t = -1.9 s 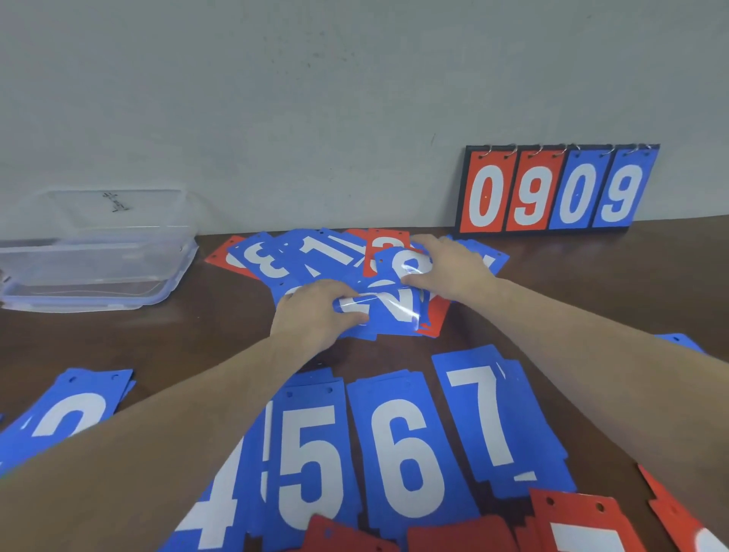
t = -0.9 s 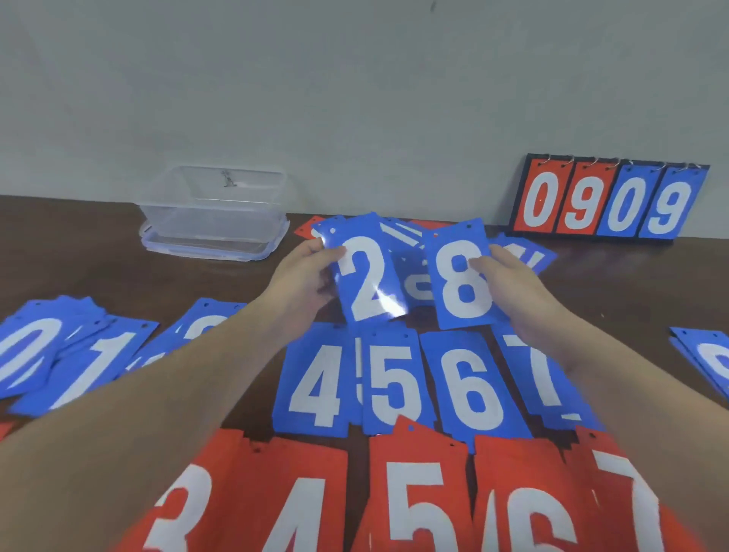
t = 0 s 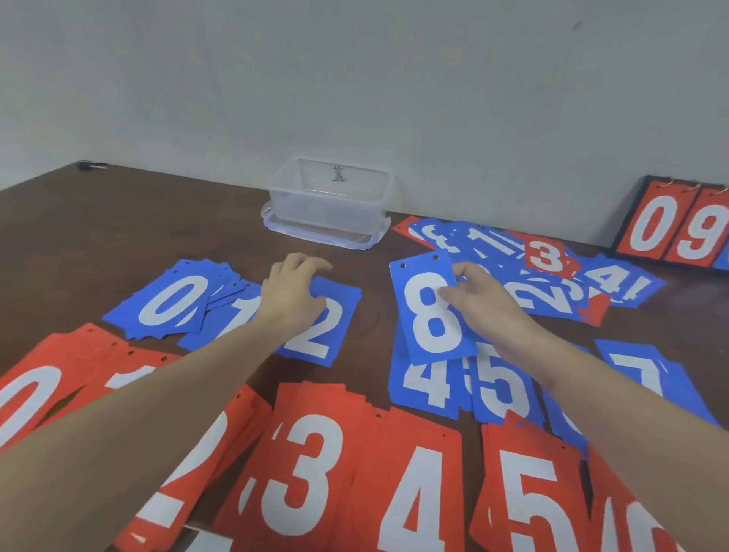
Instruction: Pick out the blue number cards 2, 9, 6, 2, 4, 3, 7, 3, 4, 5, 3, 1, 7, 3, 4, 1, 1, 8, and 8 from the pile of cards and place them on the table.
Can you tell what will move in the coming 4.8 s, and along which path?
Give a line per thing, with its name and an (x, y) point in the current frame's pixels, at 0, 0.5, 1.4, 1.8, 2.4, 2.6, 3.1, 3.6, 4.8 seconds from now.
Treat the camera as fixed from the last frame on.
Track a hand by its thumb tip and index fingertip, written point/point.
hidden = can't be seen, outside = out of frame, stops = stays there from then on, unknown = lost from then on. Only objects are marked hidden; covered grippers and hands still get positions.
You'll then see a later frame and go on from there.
blue number 2 card: (319, 322) (334, 318) stops
blue number 8 card: (432, 310) (518, 327) outside outside outside stops
blue number 2 card: (538, 297) (538, 297) (538, 297) (538, 297) (538, 297) (538, 297) (538, 297) (550, 285) (483, 333)
blue number 4 card: (604, 279) (604, 279) (604, 279) (604, 279) (604, 279) (604, 279) (604, 279) (632, 271) (561, 317)
left hand: (316, 299)/(329, 266) (438, 294)/(450, 279) (634, 357)/(650, 355) (675, 369)/(686, 370) (565, 304)/(560, 286) (559, 291)/(519, 261) (553, 303)/(514, 262) (565, 294)/(550, 257) (483, 312)/(509, 263)
right hand: (439, 284)/(439, 279) (523, 316)/(536, 266) outside outside (658, 324)/(649, 305) (620, 296)/(619, 282) (600, 282)/(618, 257) (629, 290)/(649, 243) (584, 312)/(558, 292)

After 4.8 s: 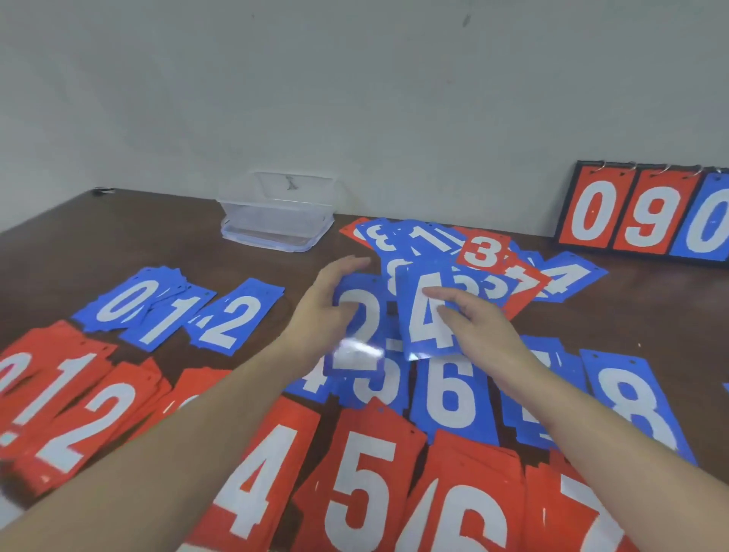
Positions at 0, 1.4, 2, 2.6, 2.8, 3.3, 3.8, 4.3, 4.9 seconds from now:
blue number 2 card: (359, 326) (235, 311) stops
blue number 4 card: (429, 310) (331, 336) (319, 358) stops
blue number 3 card: hidden (439, 288) (439, 288) (439, 288) (434, 290) (483, 266) (498, 265) (462, 289) (385, 315)
blue number 1 card: (427, 238) (427, 238) (427, 238) (427, 238) (427, 238) (428, 240) (437, 240) (395, 259) (307, 276)
left hand: (349, 306)/(368, 260) (270, 297)/(282, 284) (289, 296)/(302, 287) (390, 278)/(392, 261) (401, 265)/(403, 249) (433, 240)/(418, 222) (438, 246)/(422, 216) (385, 279)/(385, 218) (270, 294)/(278, 240)
right hand: (443, 304)/(421, 285) (329, 337)/(345, 309) (333, 325)/(354, 305) (443, 295)/(458, 276) (423, 300)/(434, 264) (482, 249)/(491, 250) (509, 242)/(510, 249) (478, 264)/(476, 263) (399, 294)/(410, 277)

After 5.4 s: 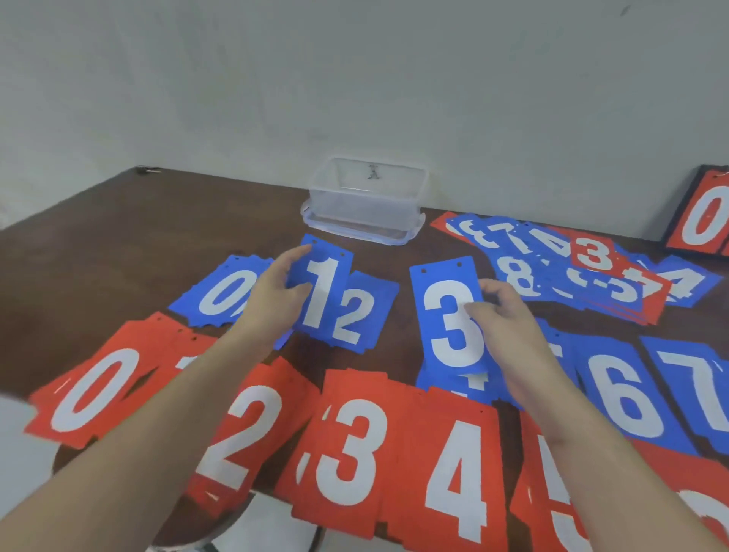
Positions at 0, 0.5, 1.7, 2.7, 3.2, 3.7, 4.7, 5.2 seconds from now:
blue number 3 card: (451, 319) (416, 308) (403, 336) (410, 341) stops
blue number 1 card: (318, 289) (288, 313) (267, 307) stops
blue number 7 card: (507, 236) (507, 236) (507, 236) (507, 236) (507, 236) (507, 241) (533, 237) (560, 237)
red number 3 card: (593, 253) (593, 253) (593, 253) (593, 253) (593, 253) (594, 262) (616, 249) (626, 252)
left hand: (302, 284)/(310, 246) (273, 302)/(286, 275) (355, 305)/(360, 289) (540, 270)/(537, 246) (529, 265)/(525, 242) (528, 253)/(504, 227) (530, 244)/(531, 197) (549, 253)/(532, 200)
right hand: (468, 305)/(470, 289) (425, 300)/(442, 260) (421, 308)/(414, 292) (611, 295)/(610, 280) (588, 255)/(588, 251) (582, 263)/(597, 234) (615, 253)/(629, 209) (645, 247)/(680, 213)

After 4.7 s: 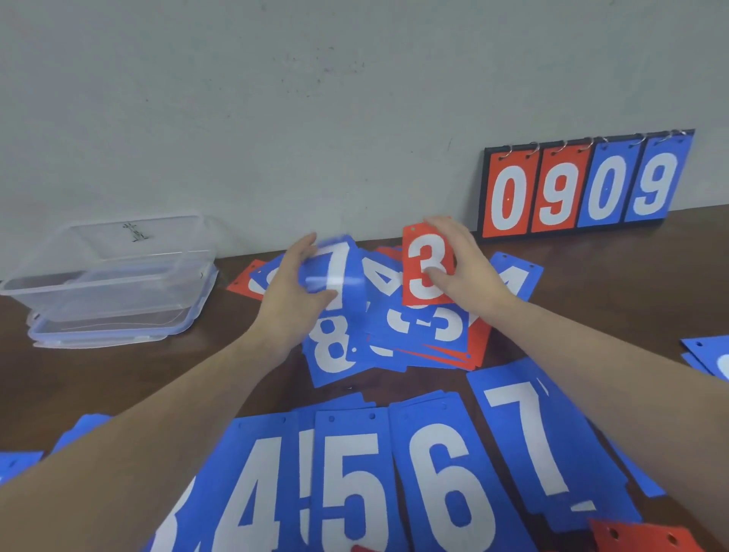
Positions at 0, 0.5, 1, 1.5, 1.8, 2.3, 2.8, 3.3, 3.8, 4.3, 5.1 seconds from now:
blue number 7 card: (334, 279) (350, 282) (301, 351) (183, 430) (288, 434) (502, 416) (536, 438) stops
red number 3 card: (427, 265) (421, 284) (436, 355) (343, 402) (432, 409) (619, 401) (540, 411) outside outside stops
left hand: (329, 291)/(313, 233) (336, 311)/(302, 245) (286, 376)/(284, 308) (153, 430)/(160, 392) (262, 442)/(248, 368) (480, 408)/(460, 336) (464, 387)/(441, 337) outside/(4, 532) outside (240, 347)/(251, 324) (326, 296)/(304, 265)
right hand: (429, 269)/(428, 217) (436, 276)/(460, 225) (455, 338)/(465, 312) (359, 377)/(367, 356) (452, 396)/(459, 373) (656, 391)/(693, 337) (576, 396)/(581, 334) (209, 544)/(204, 502) outside/(73, 540) (356, 343)/(354, 322) (370, 292)/(375, 266)

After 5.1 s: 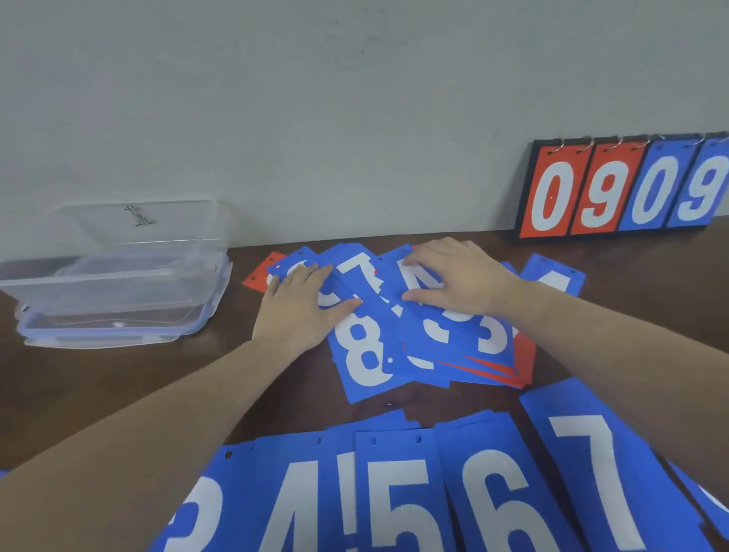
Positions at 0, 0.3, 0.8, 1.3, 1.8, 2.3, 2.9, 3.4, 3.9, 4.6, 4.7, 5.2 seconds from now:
blue number 4 card: (417, 279) (417, 284) (434, 267) (485, 255) (497, 281) (456, 313) (322, 395) (375, 424) (316, 490) (295, 510) stops
blue number 3 card: hidden hidden (437, 285) (437, 285) (455, 288) (354, 333) (125, 536) (196, 520) stops
left hand: (355, 297)/(328, 261) (355, 296)/(329, 263) (364, 270)/(357, 249) (443, 294)/(405, 247) (436, 287)/(413, 241) (352, 325)/(307, 227) (134, 449)/(144, 389) (223, 431)/(239, 383) (236, 389)/(255, 371) (352, 314)/(345, 287) (359, 301)/(344, 270) (340, 305)/(322, 277)
right hand: (404, 295)/(405, 264) (404, 310)/(395, 249) (415, 279)/(427, 223) (459, 280)/(496, 210) (466, 297)/(518, 226) (474, 298)/(500, 244) (324, 373)/(321, 324) (383, 406)/(388, 356) (331, 461)/(341, 436) (451, 309)/(444, 292) (452, 306)/(443, 282) (438, 297)/(433, 261)

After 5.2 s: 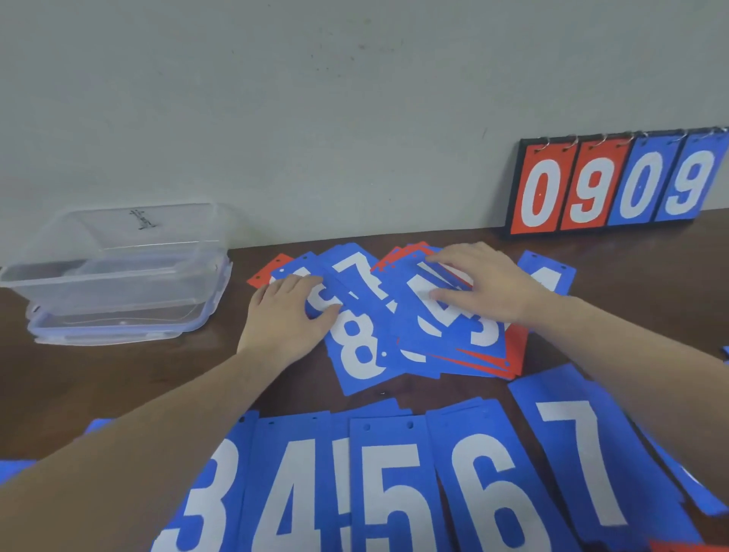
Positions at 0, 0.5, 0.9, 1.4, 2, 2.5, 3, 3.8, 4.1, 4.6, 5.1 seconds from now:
blue number 4 card: (433, 296) (433, 295) (440, 289) (422, 339) (306, 468) (302, 486) stops
blue number 8 card: (308, 282) (314, 293) (299, 282) (269, 353) (166, 448) (220, 466) (559, 432) (677, 426) stops
blue number 4 card: hidden hidden hidden hidden (434, 284) (434, 284) (434, 284) (434, 284) (434, 284) (434, 284) (496, 253)
left hand: (335, 301)/(319, 275) (338, 296)/(314, 261) (302, 289)/(275, 238) (264, 361)/(221, 279) (154, 469)/(92, 359) (178, 428)/(153, 396) (516, 377)/(502, 339) (514, 339)/(518, 320) (393, 298)/(374, 279) (388, 268)/(389, 240) (410, 258)/(397, 241)
right hand: (429, 291)/(425, 257) (427, 322)/(411, 270) (438, 298)/(440, 222) (417, 341)/(436, 283) (328, 449)/(321, 365) (344, 444)/(340, 388) (648, 394)/(634, 354) (614, 335)/(593, 307) (489, 313)/(476, 273) (441, 313)/(411, 249) (486, 278)/(498, 200)

